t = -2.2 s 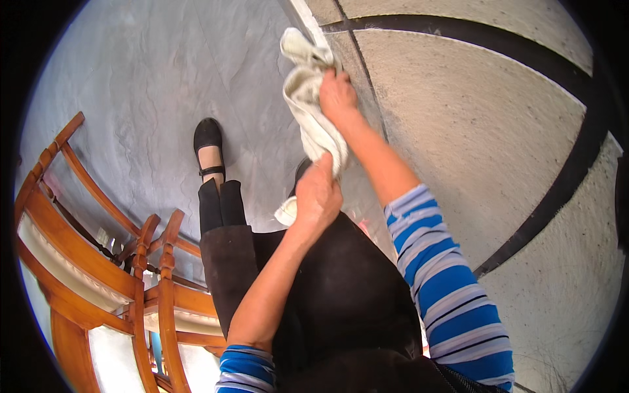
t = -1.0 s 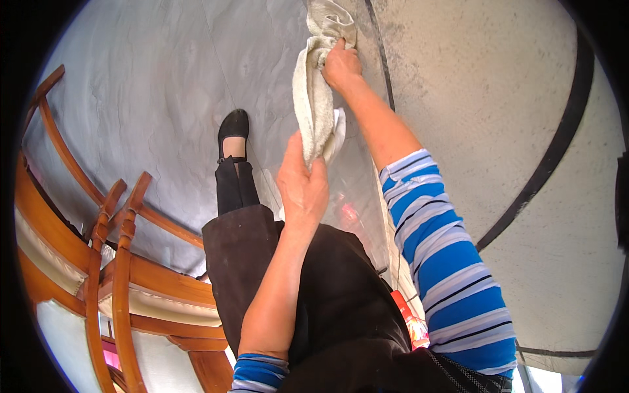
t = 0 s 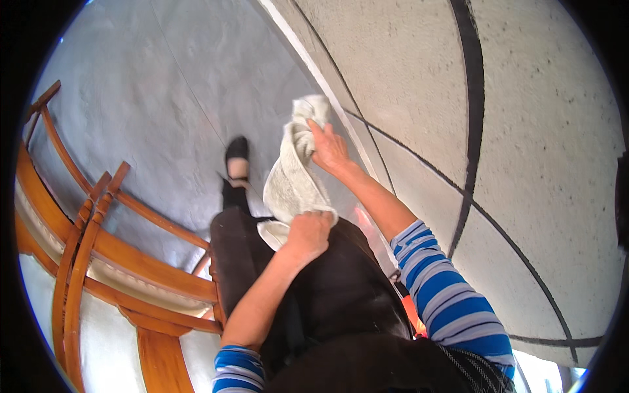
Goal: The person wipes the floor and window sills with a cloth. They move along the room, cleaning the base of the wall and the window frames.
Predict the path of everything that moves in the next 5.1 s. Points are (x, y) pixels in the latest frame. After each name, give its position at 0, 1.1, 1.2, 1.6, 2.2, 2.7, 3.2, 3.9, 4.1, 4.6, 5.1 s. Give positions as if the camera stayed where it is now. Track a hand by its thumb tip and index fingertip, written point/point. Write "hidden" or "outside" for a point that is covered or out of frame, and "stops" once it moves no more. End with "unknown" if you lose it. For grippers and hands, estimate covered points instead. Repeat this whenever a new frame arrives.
off-white cleaning cloth: (295, 167) (245, 35) (252, 46) (306, 107) (307, 135) (204, 123) (212, 33) hidden hidden hidden hidden
left hand: (320, 229)/(324, 220) (240, 75)/(239, 62) (256, 90)/(253, 76) (313, 152)/(313, 146) (288, 154)/(284, 136) (256, 163)/(222, 130) (237, 114)/(233, 98) (137, 28)/(139, 25) (122, 15)/(124, 14) unknown
right hand: (315, 153)/(311, 123) (255, 12)/(248, 1) (262, 19)/(253, 9) (326, 110)/(325, 100) (349, 139)/(344, 130) (238, 146)/(238, 123) (220, 59)/(239, 27) unknown

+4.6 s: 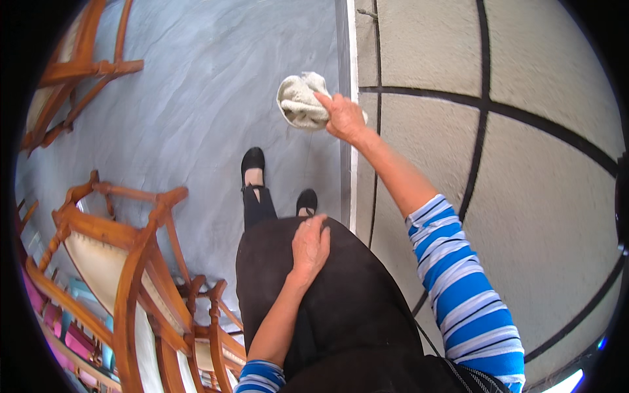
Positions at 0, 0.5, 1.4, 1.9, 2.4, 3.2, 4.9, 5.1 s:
off-white cleaning cloth: (304, 101) (326, 46) (355, 218) (340, 98) (348, 250) (338, 228) (337, 245) (334, 248)
left hand: (328, 230)/(325, 217) (318, 219)/(317, 198) (333, 235)/(331, 220) (321, 245)/(317, 231) (317, 267)/(314, 256) (315, 297)/(313, 287) (315, 330)/(313, 323) (317, 333)/(316, 326)
right hand: (330, 116)/(314, 95) (335, 48)/(326, 35) (343, 229)/(343, 227) (341, 120)/(337, 115) (346, 265)/(347, 265) (337, 252)/(337, 252) (339, 258)/(335, 249) (337, 260)/(335, 254)

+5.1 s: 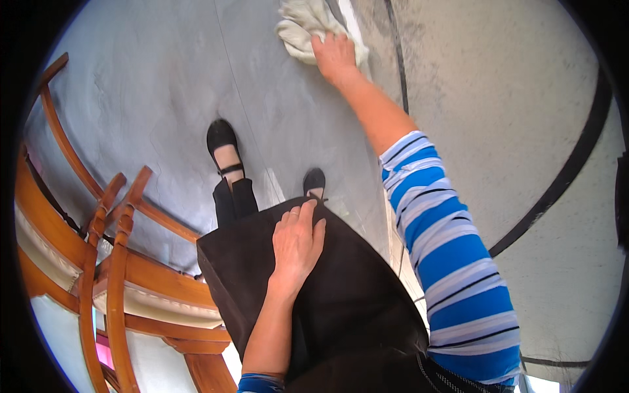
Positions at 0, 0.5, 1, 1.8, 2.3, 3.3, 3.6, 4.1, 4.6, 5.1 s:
off-white cleaning cloth: (313, 31) (380, 205) (328, 78) (389, 247) (350, 145) (374, 239) (369, 176) (373, 268) (386, 266) (408, 312)
left hand: (318, 223)/(311, 204) (332, 237)/(326, 222) (345, 247)/(342, 236) (355, 262)/(352, 253) (360, 263)/(358, 255) (365, 271)/(364, 265) (364, 271)/(363, 265) (365, 273)/(365, 267) (349, 288)/(348, 284) (321, 308)/(316, 303)
right hand: (328, 57)/(320, 45) (378, 217)/(377, 211) (355, 98)/(339, 76) (388, 235)/(387, 232) (370, 162)/(364, 149) (385, 244)/(381, 234) (376, 193)/(370, 186) (377, 261)/(377, 256) (389, 277)/(390, 270) (412, 313)/(413, 309)

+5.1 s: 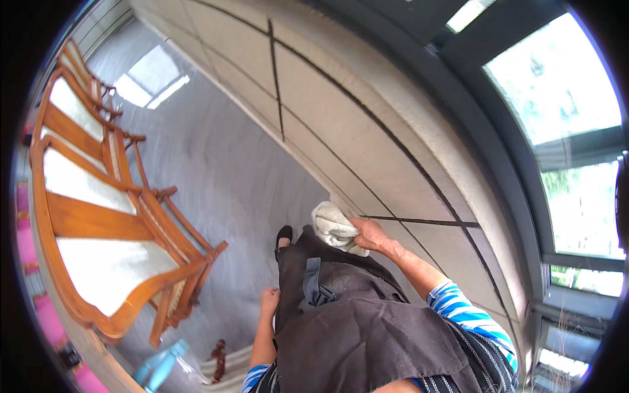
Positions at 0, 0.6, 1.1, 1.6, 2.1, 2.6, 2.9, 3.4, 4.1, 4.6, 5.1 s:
off-white cleaning cloth: (335, 227) (326, 37) (484, 209) (514, 240) (505, 226) (502, 235) (503, 234) (503, 235) (492, 222) (503, 236) (500, 231)
left hand: (278, 290)/(275, 289) (231, 221)/(234, 215) (250, 227)/(254, 221) (344, 138)/(353, 130) (479, 237)/(515, 221) (480, 238)/(508, 220) (480, 235)/(507, 219) (480, 235)/(506, 219) (465, 213)/(487, 194) (438, 26)/outside (459, 20)/outside
right hand: (355, 236)/(344, 222) (353, 71)/(339, 51) (491, 247)/(498, 233) (512, 275)/(525, 255) (490, 238)/(504, 218) (572, 250)/(584, 266) (570, 246)/(588, 266) (572, 248)/(590, 267) (486, 242)/(501, 224) (508, 250)/(519, 243) (504, 243)/(515, 240)

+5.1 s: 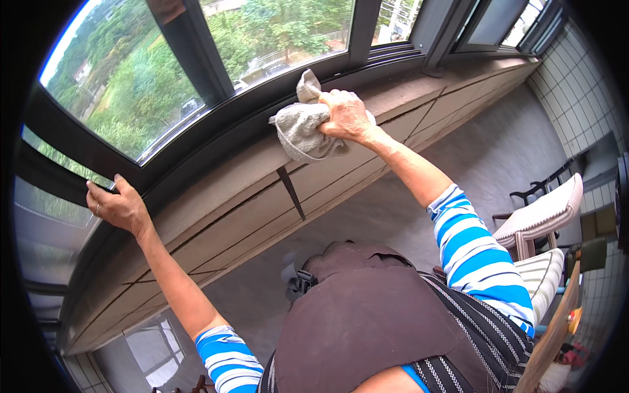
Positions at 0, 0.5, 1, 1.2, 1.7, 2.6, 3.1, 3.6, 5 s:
off-white cleaning cloth: (308, 125) (306, 125) (322, 136) (332, 131) (316, 134) (306, 123) (264, 162) (452, 103) (364, 69)
dark-framed sliding window panel: (201, 54) (201, 54) (201, 54) (198, 61) (169, 89) (121, 97) (128, 97) (126, 111) (122, 111)
left hand: (113, 173)/(88, 182) (119, 168)/(110, 174) (373, 59)/(374, 43) (375, 50)/(370, 43) (347, 53)/(347, 46) (271, 78)/(273, 73) (267, 81)/(275, 66) (272, 105)/(282, 89) (271, 143)/(272, 139)
right hand: (322, 120)/(323, 105) (320, 124)/(321, 107) (320, 126)/(324, 112) (314, 124)/(324, 106) (321, 122)/(325, 104) (316, 124)/(322, 105) (278, 160)/(275, 143) (464, 90)/(465, 85) (319, 80)/(313, 75)

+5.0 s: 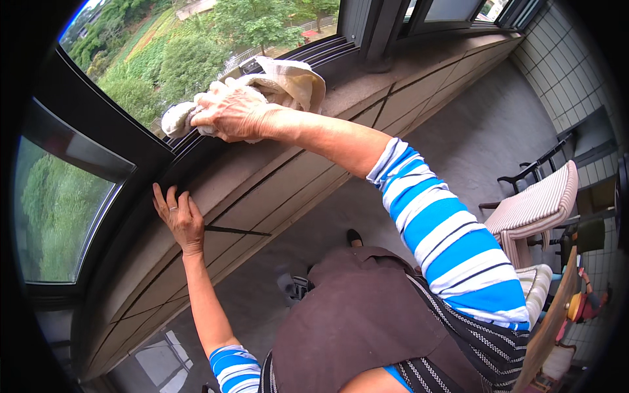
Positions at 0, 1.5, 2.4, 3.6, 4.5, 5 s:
off-white cleaning cloth: (267, 90) (244, 128) (347, 183) (109, 274) (447, 151) (246, 153)
left hand: (187, 198)/(187, 193) (168, 212)/(172, 197) (306, 217)/(287, 189) (189, 325)/(178, 314) (187, 250)/(184, 240) (192, 177)/(194, 168)
right hand: (213, 123)/(206, 118) (265, 150)/(263, 149) (360, 185)/(352, 167) (132, 283)/(109, 285) (444, 139)/(437, 126) (273, 146)/(259, 142)

